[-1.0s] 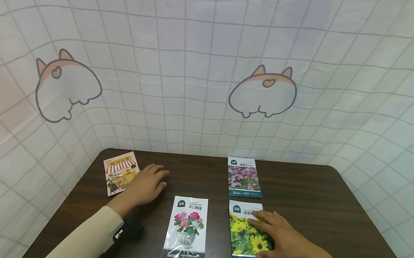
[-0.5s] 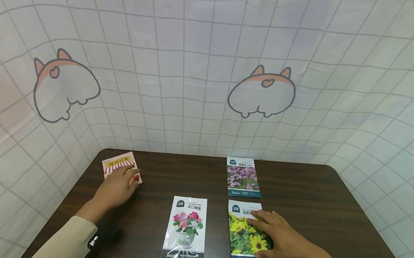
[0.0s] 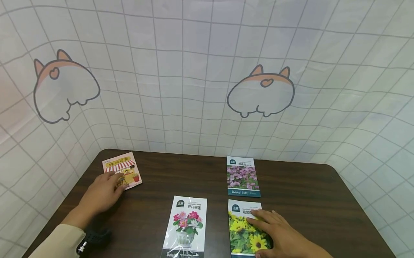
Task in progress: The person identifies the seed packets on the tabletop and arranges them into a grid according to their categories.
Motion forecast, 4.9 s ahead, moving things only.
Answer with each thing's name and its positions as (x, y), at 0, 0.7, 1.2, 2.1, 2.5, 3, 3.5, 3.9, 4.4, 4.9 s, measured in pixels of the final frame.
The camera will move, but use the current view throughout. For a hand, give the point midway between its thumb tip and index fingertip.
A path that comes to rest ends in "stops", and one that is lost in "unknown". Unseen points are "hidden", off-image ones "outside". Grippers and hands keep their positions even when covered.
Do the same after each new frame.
pink seed packet with striped shop illustration: (122, 172) (123, 172) (130, 173) (149, 172) (157, 172) (165, 173) (172, 173) (179, 173) (185, 173) (190, 173)
left hand: (127, 178) (128, 182) (133, 183) (150, 183) (156, 182) (164, 182) (171, 180) (176, 180) (182, 180) (187, 180)

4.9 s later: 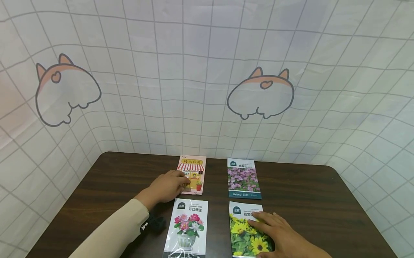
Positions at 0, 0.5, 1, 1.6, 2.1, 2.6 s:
left hand: (188, 183) (191, 182) (194, 183) (191, 181) (189, 212) (191, 228)

